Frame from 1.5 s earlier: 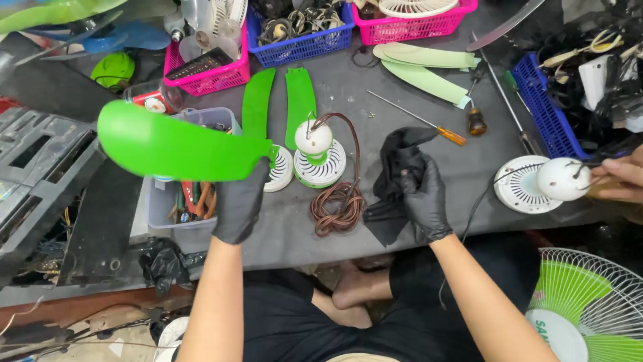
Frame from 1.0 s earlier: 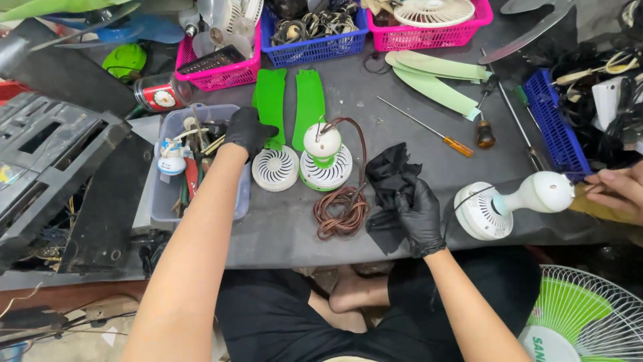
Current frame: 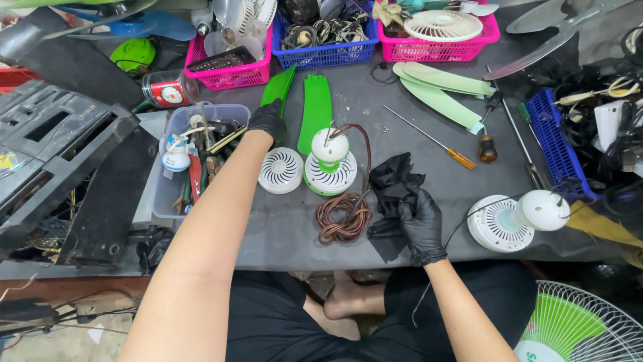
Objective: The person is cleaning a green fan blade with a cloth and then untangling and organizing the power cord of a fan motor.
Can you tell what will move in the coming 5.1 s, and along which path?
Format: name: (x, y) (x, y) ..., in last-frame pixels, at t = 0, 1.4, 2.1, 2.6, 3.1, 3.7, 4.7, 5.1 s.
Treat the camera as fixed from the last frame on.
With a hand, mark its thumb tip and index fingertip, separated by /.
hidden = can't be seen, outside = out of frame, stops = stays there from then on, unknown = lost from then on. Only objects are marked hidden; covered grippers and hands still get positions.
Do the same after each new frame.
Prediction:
green fan blade: (278, 96) (304, 109) stops
green fan blade: (316, 110) (276, 72) (358, 234) (371, 248) (368, 234) (357, 212) (367, 196) (370, 237)
black cloth: (394, 199) (394, 198) (421, 204) (418, 200) (392, 222) (380, 244) (388, 219) (389, 201)
left hand: (283, 125)/(277, 98) (287, 100)/(286, 82) (334, 258)/(357, 241) (352, 258)/(373, 245) (349, 247)/(368, 243) (345, 243)/(367, 243) (358, 238)/(366, 236) (332, 248)/(345, 252)
right hand: (406, 199)/(410, 183) (404, 198)/(407, 181) (439, 208)/(443, 195) (396, 207)/(408, 223) (365, 244)/(385, 235) (353, 266)/(361, 266) (371, 223)/(385, 219) (379, 208)/(380, 187)

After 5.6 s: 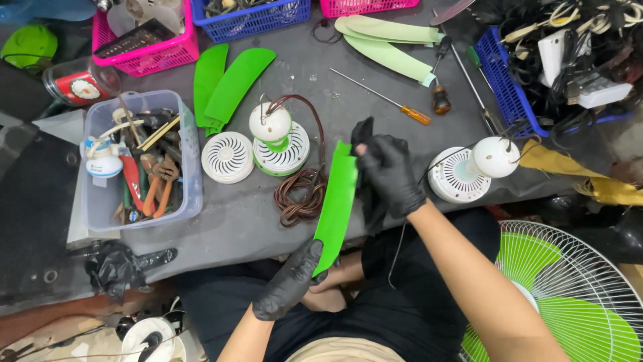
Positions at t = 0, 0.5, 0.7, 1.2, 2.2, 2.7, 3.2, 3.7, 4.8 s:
green fan blade: (336, 209) (343, 243) (327, 272) (328, 267) (305, 210) (324, 273) (295, 184) (286, 182) (247, 209)
black cloth: (368, 166) (349, 184) (336, 215) (347, 206) (329, 221) (318, 197) (298, 220) (302, 219) (298, 207)
left hand: (318, 248)/(333, 244) (320, 260)/(342, 275) (326, 246)/(349, 253) (329, 245)/(342, 241) (298, 212)/(308, 222) (298, 225)/(319, 205) (285, 222)/(312, 204) (286, 235)/(312, 214) (237, 238)/(251, 201)
right hand: (359, 152)/(365, 157) (351, 178)/(347, 179) (327, 203)/(320, 198) (344, 191)/(335, 181) (323, 256)/(323, 228) (316, 240)/(317, 210) (305, 272)/(305, 252) (294, 285)/(305, 252) (321, 224)/(324, 204)

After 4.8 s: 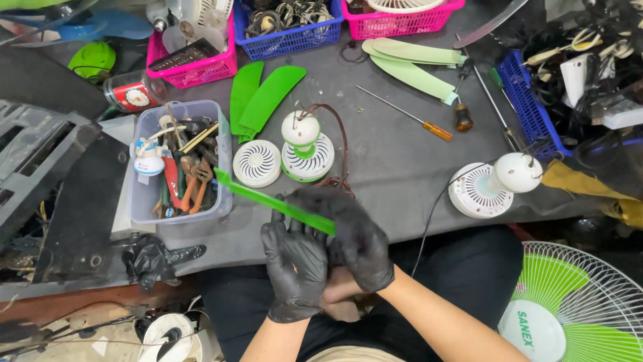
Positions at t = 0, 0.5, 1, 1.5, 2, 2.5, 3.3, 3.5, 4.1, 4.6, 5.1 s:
green fan blade: (276, 204) (338, 206) (347, 200) (331, 200) (344, 221) (347, 220) (368, 215) (361, 203) (370, 209) (367, 207) (369, 220)
black cloth: (323, 206) (386, 208) (354, 227) (389, 187) (350, 197) (375, 181) (388, 166) (347, 269) (381, 238) (364, 255) (389, 177)
left hand: (268, 228)/(282, 196) (307, 235)/(293, 212) (344, 246)/(348, 236) (324, 235)/(329, 224) (336, 248)/(345, 252) (335, 254)/(344, 247) (331, 238)/(330, 243) (327, 229)/(326, 231) (335, 239)/(339, 232) (345, 231)/(342, 219) (348, 244)/(352, 254)
right hand: (344, 223)/(348, 204) (394, 161)/(397, 160) (347, 198)/(350, 199) (428, 162)/(396, 157) (367, 209)/(355, 196) (395, 180)/(384, 170) (437, 200)/(384, 174) (385, 227)/(346, 205) (421, 194)/(384, 182) (430, 193)/(370, 179) (427, 164)/(391, 164)

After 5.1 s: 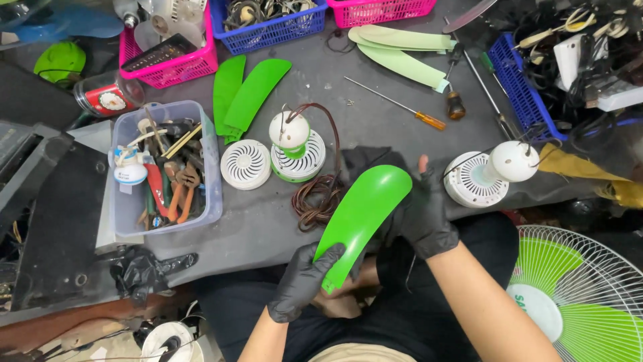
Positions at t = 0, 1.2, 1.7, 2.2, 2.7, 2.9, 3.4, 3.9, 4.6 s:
green fan blade: (362, 221) (340, 197) (338, 202) (346, 226) (343, 231) (341, 227) (334, 224) (336, 201) (347, 213)
black cloth: (380, 176) (349, 224) (328, 252) (351, 220) (373, 185) (335, 221) (347, 192) (380, 201) (363, 177)
left hand: (341, 247)/(347, 256) (310, 239)/(317, 224) (286, 239)/(321, 227) (302, 236)/(347, 231) (316, 248)/(340, 231) (313, 244)/(343, 235) (325, 241)/(342, 235) (334, 247)/(324, 207) (342, 249)/(319, 212)
right hand: (418, 161)/(382, 163) (351, 250)/(347, 243) (333, 272)/(322, 275) (362, 213)/(359, 208) (356, 194)/(364, 192) (329, 232)/(331, 224) (360, 185)/(362, 196) (400, 162)/(396, 160) (357, 188)/(362, 185)

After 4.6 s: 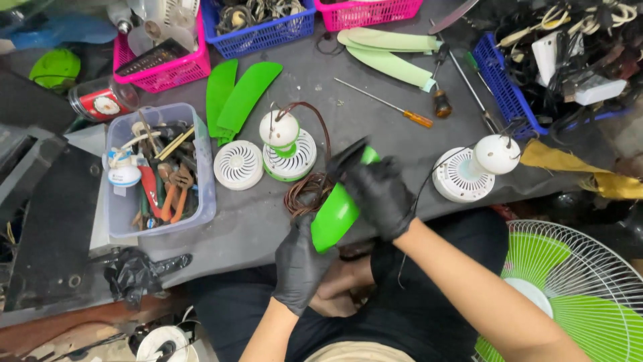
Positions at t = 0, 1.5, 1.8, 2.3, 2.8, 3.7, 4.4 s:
green fan blade: (340, 206) (311, 48) (254, 67) (231, 67) stops
black cloth: (354, 169) (362, 167) (362, 167) (362, 167) (371, 149) (276, 146) (280, 151)
white and green fan motor: (286, 145) (286, 145) (286, 145) (286, 145) (286, 145) (281, 131) (288, 140)
left hand: (336, 242)/(312, 206) (264, 214)/(266, 205) (272, 220)/(274, 213) (274, 220)/(274, 215) (274, 186)/(251, 166) (289, 121)/(281, 102) (290, 132)/(282, 112)
right hand: (350, 182)/(354, 178) (306, 46)/(303, 38) (246, 58)/(245, 61) (290, 59)/(285, 69) (369, 169)/(382, 136) (297, 171)/(288, 140) (305, 138)/(298, 126)

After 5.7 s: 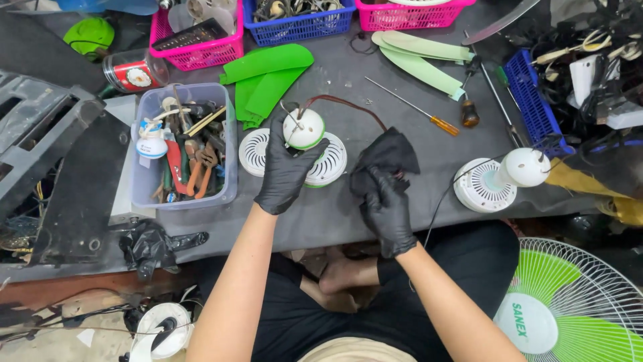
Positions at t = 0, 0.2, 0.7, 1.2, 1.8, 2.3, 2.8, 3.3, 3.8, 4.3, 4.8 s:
black cloth: (386, 161) (387, 157) (368, 153) (376, 173) (373, 151) (383, 188) (347, 180) (349, 196) (343, 126) (370, 112) (416, 138)
white and green fan motor: (311, 146) (328, 154) (323, 155) (325, 154) (321, 158) (326, 154) (321, 141) (327, 145) (324, 150) (323, 142) (321, 163)
coiled brown power cord: (398, 173) (409, 165) (399, 151) (399, 151) (399, 151) (399, 151) (399, 151) (399, 151) (399, 151) (399, 151) hidden
left hand: (328, 136)/(293, 102) (343, 152)/(315, 115) (338, 158)/(323, 138) (340, 149)/(324, 132) (332, 161)/(322, 139) (330, 158)/(316, 136) (333, 151)/(322, 138) (335, 153)/(323, 137) (326, 114)/(329, 93) (346, 135)/(326, 107) (320, 147)/(303, 126)
right hand: (375, 193)/(371, 167) (369, 179)/(365, 162) (343, 176)/(344, 163) (346, 207)/(343, 188) (337, 160)/(333, 142) (375, 184)/(381, 175) (325, 216)/(312, 199) (345, 211)/(336, 196) (344, 136)/(350, 107) (362, 100)/(350, 99) (394, 98)/(381, 97)

